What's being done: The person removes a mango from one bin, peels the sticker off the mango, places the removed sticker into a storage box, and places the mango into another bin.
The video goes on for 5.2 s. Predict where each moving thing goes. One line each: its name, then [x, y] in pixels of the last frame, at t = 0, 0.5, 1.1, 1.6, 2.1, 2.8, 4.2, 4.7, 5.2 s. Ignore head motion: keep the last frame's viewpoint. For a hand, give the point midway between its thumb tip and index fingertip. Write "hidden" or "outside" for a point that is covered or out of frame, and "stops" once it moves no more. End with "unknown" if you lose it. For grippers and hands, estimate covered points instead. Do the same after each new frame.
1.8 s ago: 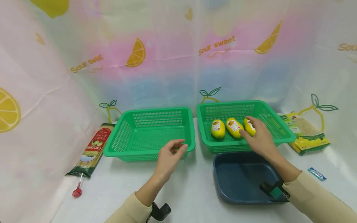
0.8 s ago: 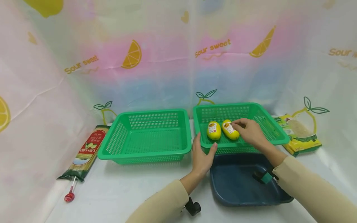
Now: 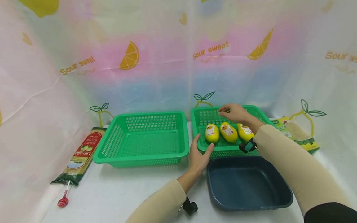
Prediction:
yellow mango: [211, 133] [211, 133] [211, 133] [212, 133] [213, 133] [213, 130] [215, 133] [215, 150] [207, 171]
white fruit sticker: [210, 131] [210, 131] [210, 131] [211, 130] [211, 130] [213, 126] [217, 129] [217, 146] [209, 167]
right hand: [216, 113] [212, 117] [207, 124] [207, 130] [207, 131] [208, 128] [213, 128] [213, 145] [205, 165]

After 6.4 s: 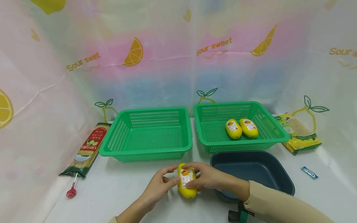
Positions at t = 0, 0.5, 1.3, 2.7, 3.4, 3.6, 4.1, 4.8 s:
right hand: [180, 178] [178, 179] [177, 178] [178, 174] [179, 174] stops

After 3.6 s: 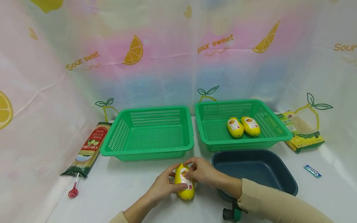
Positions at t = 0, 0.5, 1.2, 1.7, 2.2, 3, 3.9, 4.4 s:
right hand: [181, 172] [181, 172] [182, 171] [183, 171] [182, 176] [180, 178] [182, 180] [183, 179]

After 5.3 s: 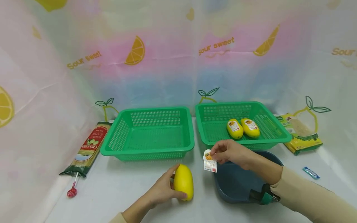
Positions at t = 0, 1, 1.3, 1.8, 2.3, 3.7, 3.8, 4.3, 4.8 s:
white fruit sticker: [210, 161] [230, 169] [227, 173] stops
right hand: [208, 158] [227, 166] [225, 170] [226, 173] [224, 174] [223, 176] [223, 177] [223, 177] [221, 169]

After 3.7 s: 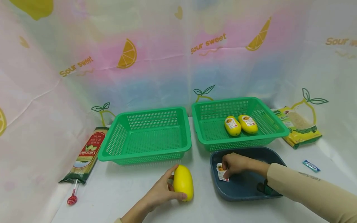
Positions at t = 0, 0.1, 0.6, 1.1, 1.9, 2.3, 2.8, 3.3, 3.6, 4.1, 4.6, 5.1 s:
left hand: [179, 181] [179, 181] [179, 181] [180, 180] [183, 179] [176, 177] [163, 171] [119, 162] [106, 157] [109, 152] [111, 149] [112, 151]
right hand: [222, 175] [222, 176] [221, 176] [219, 168] [188, 178] [183, 180] [180, 181] stops

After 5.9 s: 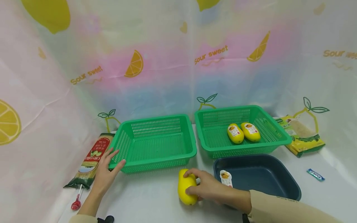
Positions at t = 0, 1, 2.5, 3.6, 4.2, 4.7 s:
yellow mango: [187, 187] [191, 162] [169, 121] [146, 113] [146, 125] [144, 135]
right hand: [182, 187] [187, 160] [164, 116] [140, 109] [141, 121] [139, 131]

